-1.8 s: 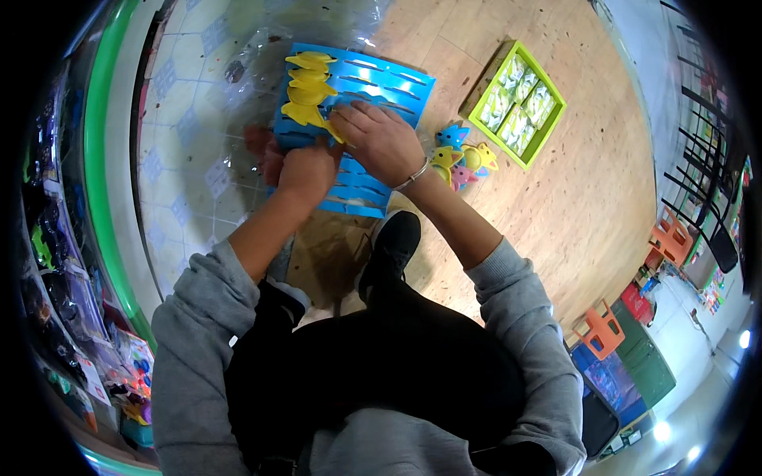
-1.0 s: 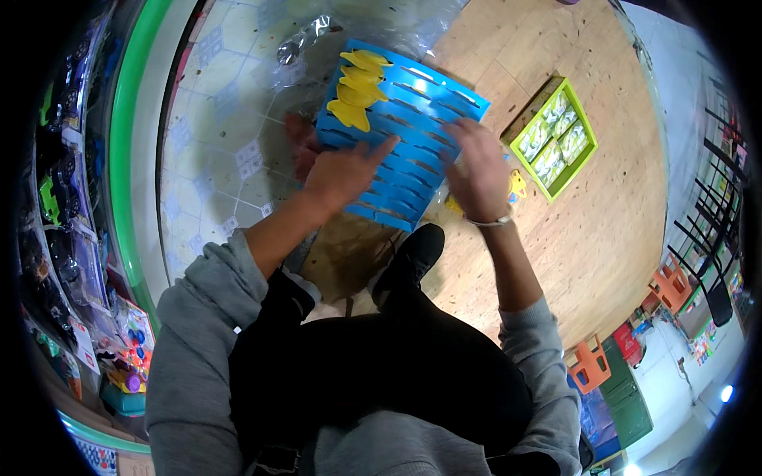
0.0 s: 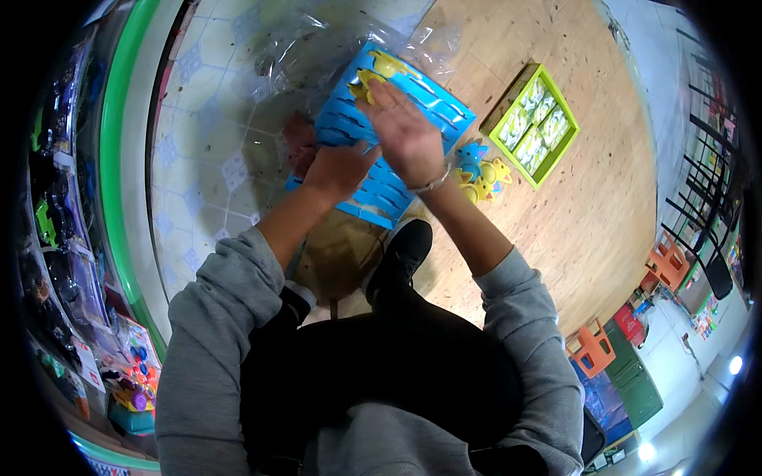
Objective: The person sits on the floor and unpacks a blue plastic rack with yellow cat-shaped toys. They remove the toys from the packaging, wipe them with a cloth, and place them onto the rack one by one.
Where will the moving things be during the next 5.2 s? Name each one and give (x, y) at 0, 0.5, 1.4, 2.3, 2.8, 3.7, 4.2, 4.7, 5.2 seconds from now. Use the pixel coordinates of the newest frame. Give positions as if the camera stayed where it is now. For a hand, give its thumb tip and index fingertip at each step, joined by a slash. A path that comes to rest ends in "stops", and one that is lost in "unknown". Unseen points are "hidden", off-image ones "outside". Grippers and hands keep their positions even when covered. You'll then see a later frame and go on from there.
blue slotted rack: (383, 137) (386, 132) (373, 133) (372, 197) (606, 132) outside (343, 143) (339, 187) (328, 161)
pink cloth: (300, 143) (298, 141) (295, 148) (266, 204) (228, 56) (219, 62) (362, 90) (226, 17) (337, 122)
yellow cat-shaped toy: (363, 88) (483, 188) hidden hidden hidden hidden hidden hidden hidden
bunch of yellow cat-shaped toys: (386, 65) (386, 65) (416, 73) (503, 86) stops
left hand: (359, 167)/(370, 151) (364, 169)/(386, 134) (361, 167)/(381, 137) (298, 176)/(294, 164) (195, 24)/(222, 25) (184, 42)/(205, 26) (507, 282)/(613, 281) outside (414, 307)/(414, 288)
right hand: (380, 123)/(365, 103) (500, 171)/(497, 162) (420, 83)/(420, 65) (430, 182)/(426, 155) (652, 332)/(701, 272) (541, 83)/(581, 53) (441, 317)/(495, 217) (520, 263)/(499, 182) (543, 211)/(485, 166)

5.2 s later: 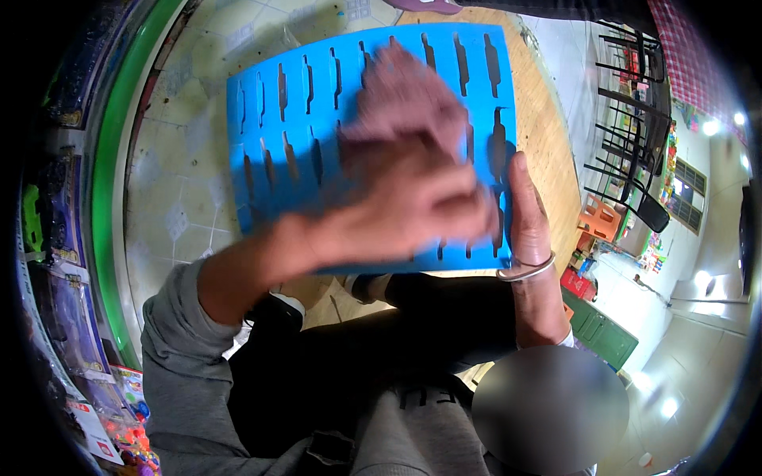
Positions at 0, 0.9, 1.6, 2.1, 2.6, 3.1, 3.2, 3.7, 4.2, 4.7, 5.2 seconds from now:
blue slotted rack: (363, 149) (399, 155) (437, 117) (524, 69) (491, 27) (336, 215) (339, 210) (343, 107) (297, 133) stops
pink cloth: (402, 113) (263, 70) (271, 115) (227, 56) (434, 147) (301, 338) (308, 339) (326, 331) (339, 273) (334, 227) (399, 128)
left hand: (466, 221)/(465, 208) (373, 73)/(389, 44) (363, 148)/(357, 128) (165, 58)/(191, 29) (422, 114)/(466, 128) (300, 299)/(318, 300) (312, 305)/(328, 314) (329, 303)/(340, 327) (323, 242)/(344, 258) (313, 188)/(343, 201) (429, 183)/(433, 153)
right hand: (517, 155)/(471, 143) (533, 177)/(524, 137) (574, 163)/(560, 135) (579, 157)/(549, 133) (514, 107)/(483, 105) (403, 196)/(395, 206) (403, 186)/(393, 199) (425, 124)/(411, 125) (393, 157)/(402, 147) (465, 163)/(470, 151) (431, 164)/(406, 160)

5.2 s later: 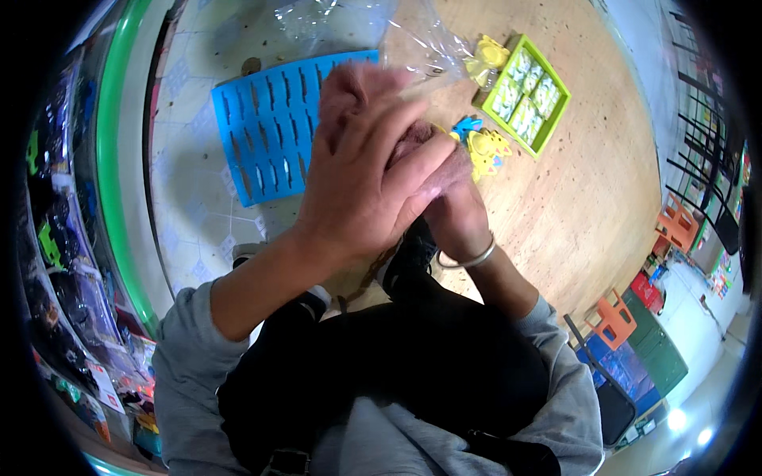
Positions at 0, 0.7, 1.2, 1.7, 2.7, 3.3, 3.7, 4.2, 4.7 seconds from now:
pink cloth: (375, 107) (321, 124) (343, 165) (392, 142) (327, 149) (380, 145) (333, 248) (312, 214) (292, 184)
yellow cat-shaped toy: (489, 145) (416, 192) (419, 167) (425, 175) (421, 177) (406, 198) (388, 188) (357, 143) (373, 73)
left hand: (427, 181)/(429, 137) (413, 164)/(418, 143) (350, 173)/(368, 159) (391, 160)/(415, 131) (335, 180)/(340, 171) (385, 161)/(390, 128) (353, 201)/(363, 200) (307, 150)/(329, 173) (284, 139)/(297, 154)
right hand: (444, 151)/(412, 145) (456, 146)/(390, 146) (477, 116)/(417, 128) (477, 121)/(407, 124) (470, 108)/(408, 141) (438, 130)/(381, 144) (439, 132)/(384, 146) (400, 145)/(389, 118) (390, 71)/(403, 71)

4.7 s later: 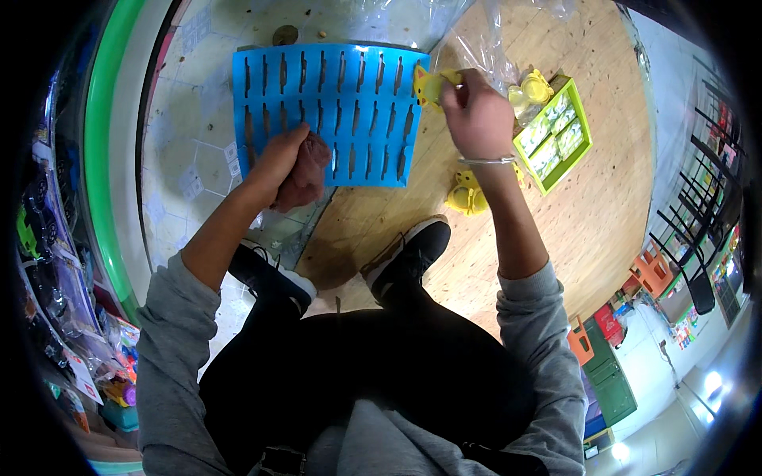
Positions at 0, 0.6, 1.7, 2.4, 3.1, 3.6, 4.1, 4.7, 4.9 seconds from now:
blue slotted rack: (329, 114) (329, 114) (329, 114) (329, 114) (329, 114) (329, 114) (329, 114) (354, 117) (359, 117)
pink cloth: (304, 173) (311, 176) (353, 193) (407, 177) (385, 124) (365, 235) (323, 152) (293, 163) (299, 162)
yellow cat-shaped toy: hidden (501, 180) (521, 174) (462, 182) (469, 141) (444, 164) (437, 106) (436, 81) (440, 77)
left hand: (306, 123)/(314, 141) (321, 132)/(328, 146) (354, 164)/(369, 151) (427, 211)/(432, 162) (453, 216)/(487, 187) (398, 203)/(392, 187) (326, 122)/(310, 105) (274, 125)/(265, 122) (277, 124)/(271, 121)
right hand: (446, 84)/(456, 87) (538, 134)/(529, 130) (506, 174)/(531, 170) (434, 206)/(444, 164) (492, 166)/(447, 138) (470, 176)/(460, 148) (457, 114)/(467, 125) (445, 75)/(462, 80) (452, 66)/(470, 73)

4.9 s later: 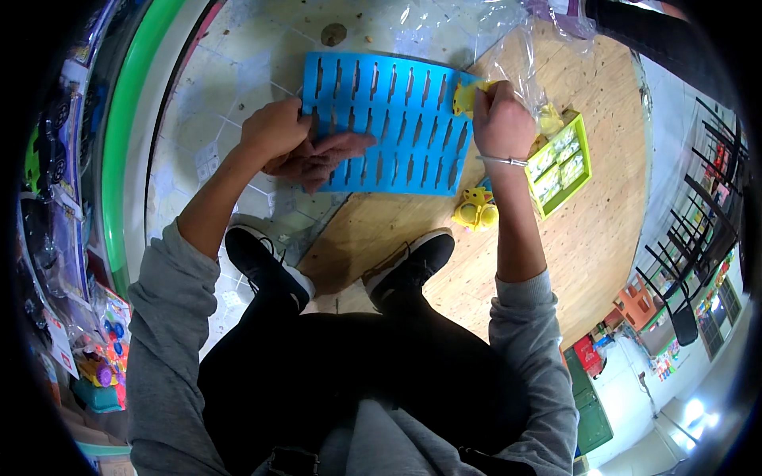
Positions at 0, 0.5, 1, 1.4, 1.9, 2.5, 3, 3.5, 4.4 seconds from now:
blue slotted rack: (387, 124) (389, 125) (389, 124) (400, 138) (396, 137) (392, 148) stops
pink cloth: (319, 159) (320, 161) (323, 160) (327, 168) (327, 163) (349, 184) (369, 193) (357, 173) (407, 150)
yellow cat-shaped toy: (467, 96) (467, 96) (467, 96) (467, 96) (467, 96) (467, 96) (467, 96) (477, 132) (472, 129)
yellow cat-shaped toy: (470, 98) (472, 95) (479, 101) (485, 132) (490, 126) (488, 126) (488, 126) (488, 126) (457, 106)
left hand: (305, 118)/(297, 115) (309, 121)/(299, 115) (308, 121)/(298, 117) (322, 125)/(308, 121) (324, 123)/(312, 119) (359, 135)/(364, 137) (390, 169)/(387, 161) (378, 148)/(373, 149) (455, 107)/(436, 107)
right hand: (479, 90)/(494, 98) (479, 88)/(494, 95) (480, 102)/(494, 109) (491, 131)/(503, 138) (495, 121)/(508, 127) (488, 217)/(502, 213) (510, 146)/(529, 128) (467, 146)/(484, 126) (462, 141)/(478, 123)

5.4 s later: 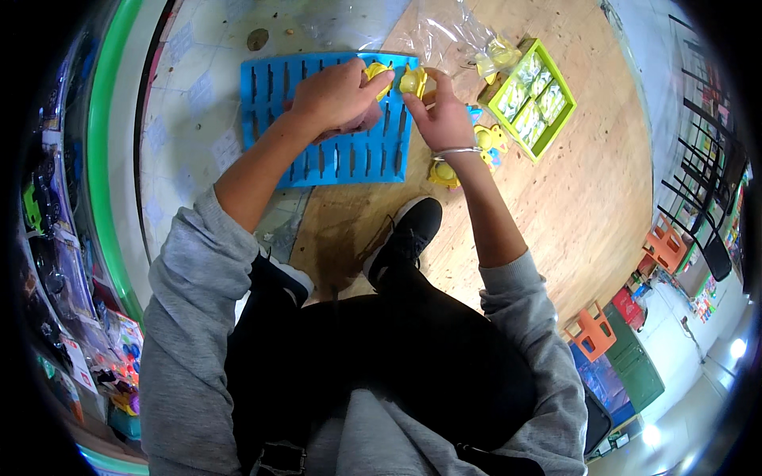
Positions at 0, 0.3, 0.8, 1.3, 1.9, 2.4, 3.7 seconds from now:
blue slotted rack: (330, 119) (330, 119) (306, 126) (310, 136) stops
pink cloth: (357, 119) (353, 119) (317, 129) (297, 120) (309, 142) (311, 161) (357, 152)
yellow cat-shaped toy: (413, 82) (392, 111) (392, 111) (392, 111) (392, 111) (392, 111) hidden
yellow cat-shaped toy: (379, 79) (379, 81) (351, 84) (350, 88) stops
yellow cat-shaped toy: (465, 167) (465, 167) (465, 167) (465, 167) (465, 167) (465, 162) (414, 148)
left hand: (386, 78)/(356, 87) (379, 82)/(357, 88) (344, 84)/(326, 94) (385, 98)/(371, 96) (326, 94)/(314, 104) (328, 124)/(319, 135) (385, 138)/(386, 106)
right hand: (407, 96)/(428, 73) (463, 126)/(475, 112) (405, 107)/(430, 69) (387, 100)/(389, 87) (478, 144)/(481, 136) (459, 172)/(472, 154) (419, 189)/(449, 109)

